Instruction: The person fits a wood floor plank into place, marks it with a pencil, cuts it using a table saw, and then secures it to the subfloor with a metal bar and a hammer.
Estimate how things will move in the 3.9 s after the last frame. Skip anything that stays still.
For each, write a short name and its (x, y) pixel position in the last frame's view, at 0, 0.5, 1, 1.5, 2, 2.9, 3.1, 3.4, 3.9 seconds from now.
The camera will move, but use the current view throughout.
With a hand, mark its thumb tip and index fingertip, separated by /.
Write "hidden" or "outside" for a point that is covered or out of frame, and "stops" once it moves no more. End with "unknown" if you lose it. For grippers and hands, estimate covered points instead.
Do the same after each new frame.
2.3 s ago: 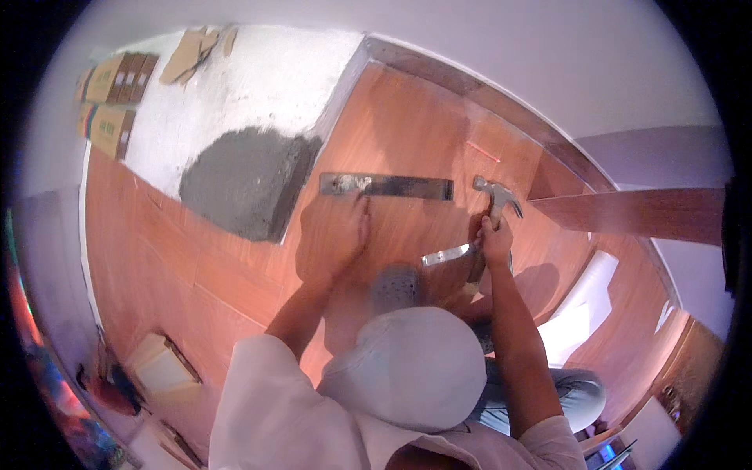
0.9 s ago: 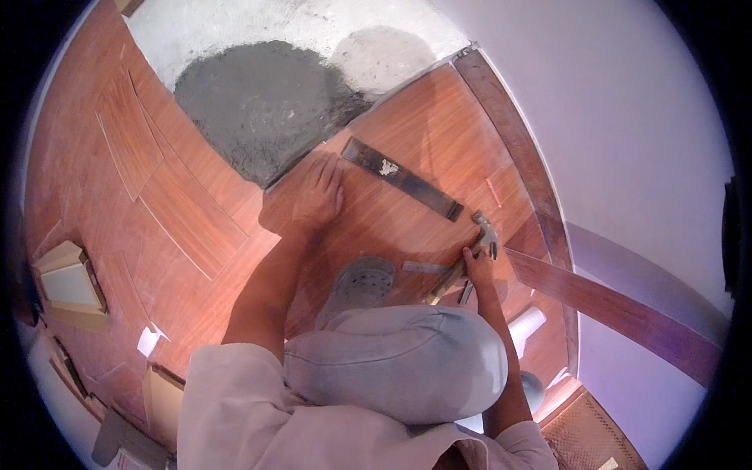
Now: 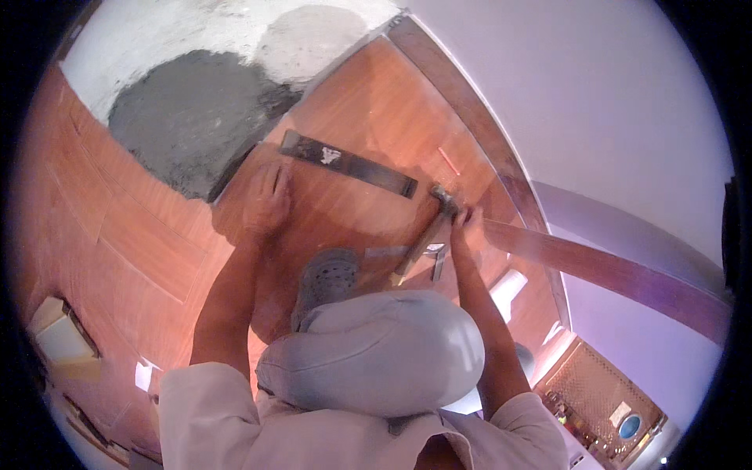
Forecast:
metal try square: (405, 250) (405, 250) (405, 250) (405, 250) (441, 265) (442, 271) (446, 273) (453, 276) (464, 280)
red pencil: (449, 161) (449, 161) (478, 254) hidden hidden hidden hidden hidden hidden
right hand: (464, 206)/(467, 207) (447, 165)/(456, 154) (481, 265)/(481, 256) (429, 278)/(440, 257) (443, 275)/(452, 267) (438, 264)/(443, 252) (438, 270)/(446, 253) (440, 261)/(438, 254) (456, 289)/(463, 280)

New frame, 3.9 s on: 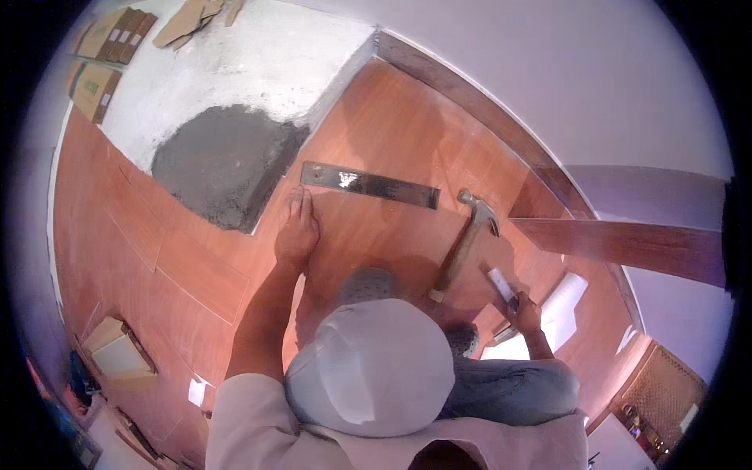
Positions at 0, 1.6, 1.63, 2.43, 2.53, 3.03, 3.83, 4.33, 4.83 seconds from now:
claw hammer: (468, 235) (468, 235) (468, 235) (481, 234) (478, 228) (476, 226) (439, 248) (402, 169) (294, 142)
metal try square: (505, 291) (446, 240) (445, 238) (467, 228) (465, 221) (446, 205) (432, 256) (401, 170) (292, 143)
left hand: (311, 215)/(307, 191) (310, 207)/(307, 186) (308, 207)/(304, 185) (246, 381)/(241, 373) (253, 393)/(248, 388) (264, 334)/(259, 330) (293, 378)/(290, 377) (320, 404)/(319, 404) (180, 360)/(176, 355)
right hand: (509, 305)/(516, 294) (462, 251)/(480, 243) (460, 249)/(478, 241) (473, 242)/(484, 217) (472, 239)/(482, 215) (468, 226)/(478, 216) (444, 261)/(447, 236) (437, 189)/(430, 171) (304, 164)/(291, 142)

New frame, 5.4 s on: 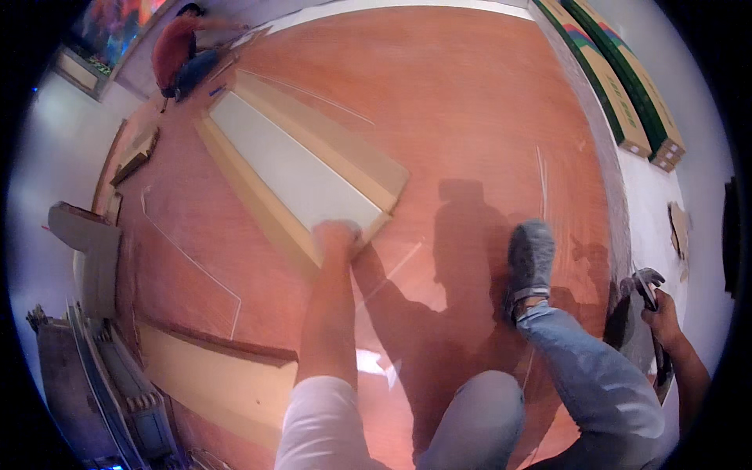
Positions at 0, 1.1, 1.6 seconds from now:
claw hammer: (653, 308) (521, 171) (540, 56)
metal try square: (645, 293) (513, 164) (529, 48)
left hand: (359, 235)/(345, 230) (368, 273)/(322, 255) (365, 255)/(332, 250)
right hand: (647, 315)/(650, 306) (531, 169)/(532, 159) (535, 56)/(531, 48)

